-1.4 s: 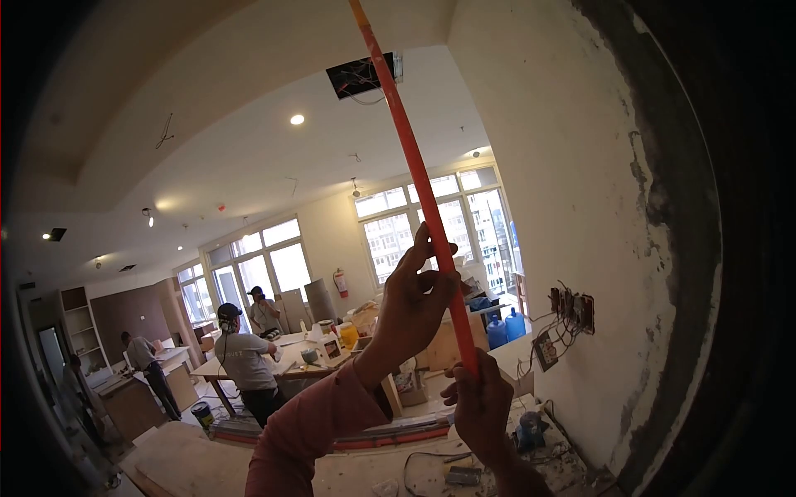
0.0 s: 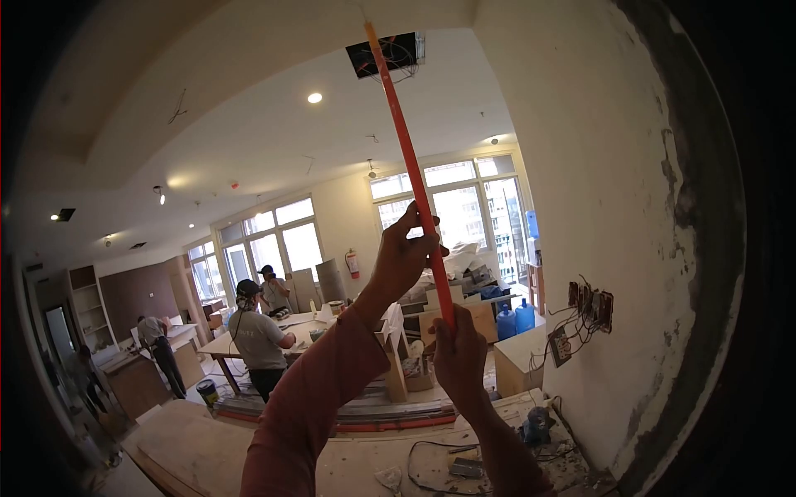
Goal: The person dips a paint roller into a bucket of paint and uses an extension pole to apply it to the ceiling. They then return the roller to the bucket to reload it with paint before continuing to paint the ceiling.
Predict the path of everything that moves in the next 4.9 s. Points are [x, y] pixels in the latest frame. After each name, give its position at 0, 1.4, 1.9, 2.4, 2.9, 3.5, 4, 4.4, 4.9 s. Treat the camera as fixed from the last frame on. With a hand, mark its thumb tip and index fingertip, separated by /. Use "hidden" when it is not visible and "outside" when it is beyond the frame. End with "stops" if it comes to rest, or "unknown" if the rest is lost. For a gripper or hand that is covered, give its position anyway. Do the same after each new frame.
paint roller on orange extension pole: [409, 155] [397, 156] [384, 162] [384, 159] [378, 155] [360, 142] [359, 147] [354, 150] [365, 150]
left hand: [436, 236]/[432, 208] [416, 200]/[418, 192] [404, 218]/[402, 194] [403, 201]/[405, 195] [400, 213]/[397, 190] [397, 277]/[371, 219] [392, 297]/[364, 236] [388, 282]/[367, 227] [396, 279]/[378, 227]
right hand: [440, 320]/[444, 314] [420, 268]/[423, 271] [411, 299]/[414, 296] [407, 269]/[411, 272] [403, 288]/[408, 285] [410, 376]/[411, 362] [401, 391]/[412, 374] [401, 376]/[406, 360] [409, 370]/[414, 355]

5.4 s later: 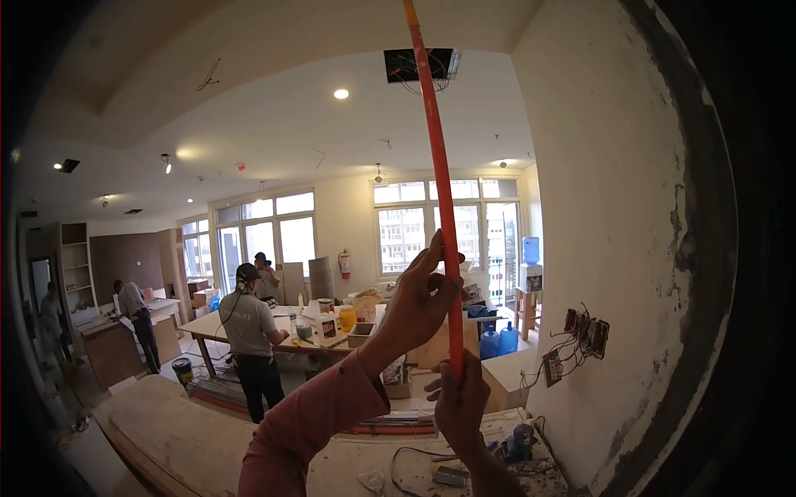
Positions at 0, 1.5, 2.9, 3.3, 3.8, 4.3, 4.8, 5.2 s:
paint roller on orange extension pole: [439, 159] [448, 171] [468, 170] [473, 167] [441, 165] [408, 161] [392, 159] [388, 158]
left hand: [456, 280]/[441, 232] [461, 227]/[460, 213] [480, 247]/[474, 221] [487, 276]/[471, 231] [456, 300]/[439, 248] [428, 291]/[412, 236] [409, 288]/[393, 236] [408, 280]/[392, 231]
right hand: [447, 367]/[451, 353] [457, 297]/[458, 296] [474, 321]/[474, 316] [478, 359]/[479, 347] [445, 389]/[447, 378] [423, 388]/[428, 377] [406, 382]/[412, 370] [404, 374]/[409, 363]

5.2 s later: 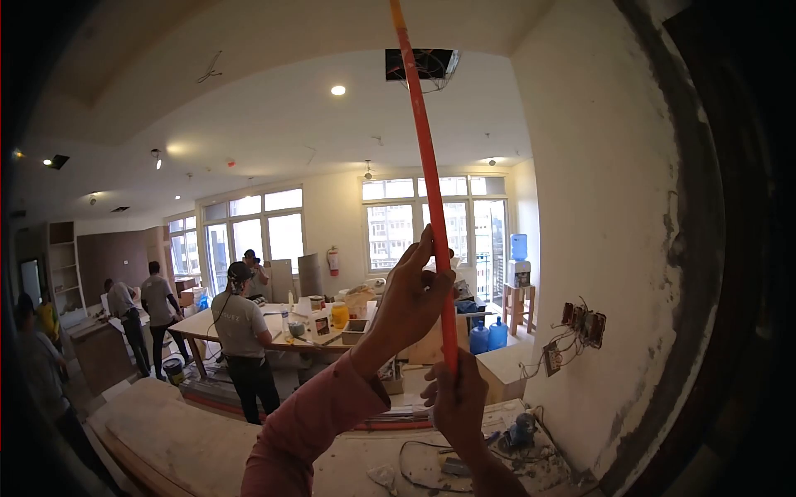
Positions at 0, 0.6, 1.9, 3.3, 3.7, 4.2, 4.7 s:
paint roller on orange extension pole: [428, 159] [424, 175] [425, 180] [423, 168] [423, 165] [426, 175] [438, 175]
left hand: [449, 275]/[430, 229] [439, 250]/[428, 222] [438, 243]/[429, 222] [431, 201]/[431, 199] [431, 200]/[429, 188] [436, 247]/[427, 207] [458, 293]/[432, 231]
right hand: [443, 364]/[444, 354] [436, 332]/[438, 324] [434, 309]/[434, 305] [431, 267]/[431, 263] [429, 265]/[430, 258] [435, 339]/[438, 317] [445, 411]/[451, 382]

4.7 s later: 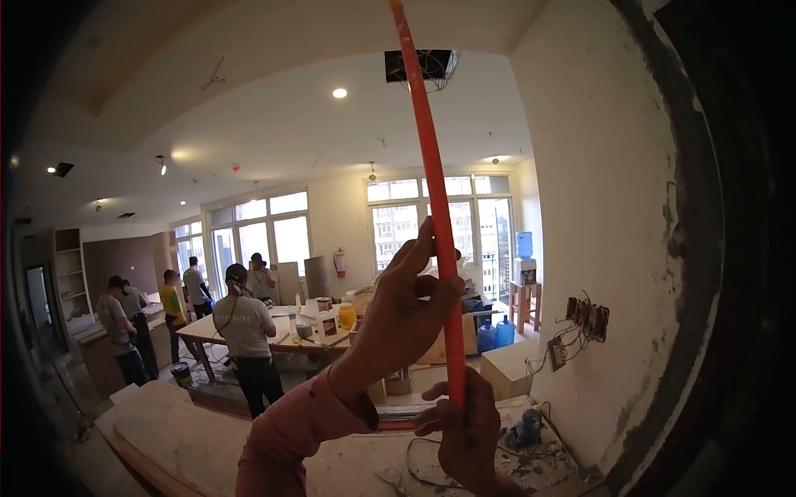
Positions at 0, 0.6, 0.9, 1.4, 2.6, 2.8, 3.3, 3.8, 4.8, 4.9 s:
paint roller on orange extension pole: [434, 171] [457, 167] [462, 166] [454, 159] [423, 168] [423, 167] [441, 164] [495, 166] [456, 154] [452, 160]
left hand: [456, 283]/[430, 225] [474, 266]/[454, 216] [477, 249]/[464, 209] [465, 202]/[464, 192] [437, 222]/[430, 194] [440, 243]/[423, 201] [469, 282]/[441, 226] [518, 263]/[490, 209] [479, 230]/[477, 217] [467, 243]/[466, 223]
right hand: [447, 400]/[453, 372] [467, 382]/[474, 352] [475, 357]/[477, 333] [468, 279]/[467, 268] [436, 304]/[437, 291] [440, 343]/[443, 322] [460, 394]/[467, 369] [509, 378]/[513, 351] [476, 250]/[473, 245] [472, 272]/[471, 265]

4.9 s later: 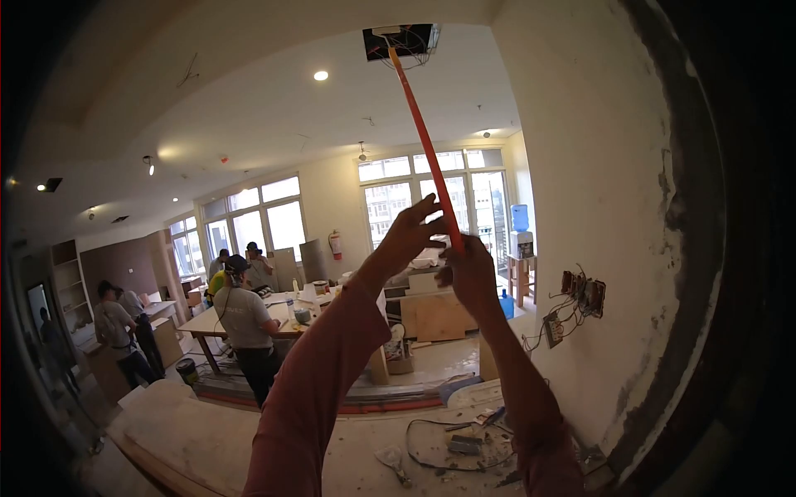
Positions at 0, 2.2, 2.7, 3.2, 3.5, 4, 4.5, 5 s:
paint roller on orange extension pole: [423, 132] hidden outside outside outside outside outside outside

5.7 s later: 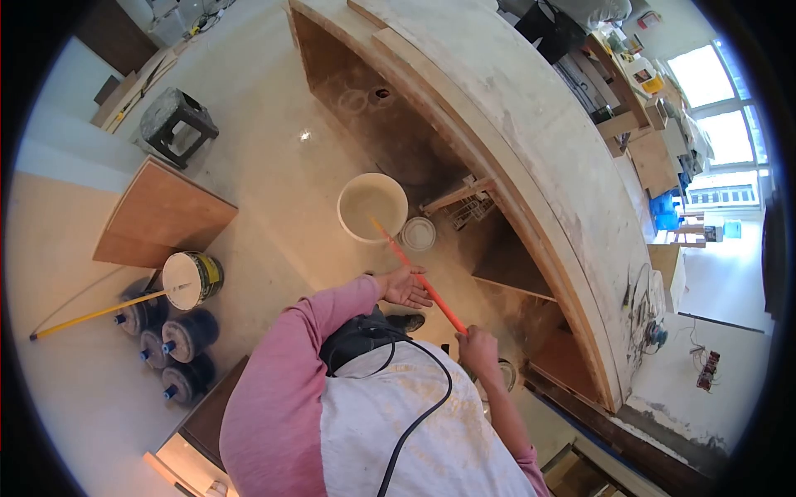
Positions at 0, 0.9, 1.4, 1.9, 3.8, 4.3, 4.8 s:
paint roller on orange extension pole: [408, 263] [403, 265] [407, 275] [419, 296] hidden hidden hidden
left hand: [426, 270]/[433, 291] [418, 269]/[424, 291] [420, 278]/[425, 300] [429, 297]/[428, 310] unknown
right hand: [456, 333]/[466, 338] [451, 332]/[460, 337] [458, 355]/[465, 360] [472, 380]/[479, 384] unknown

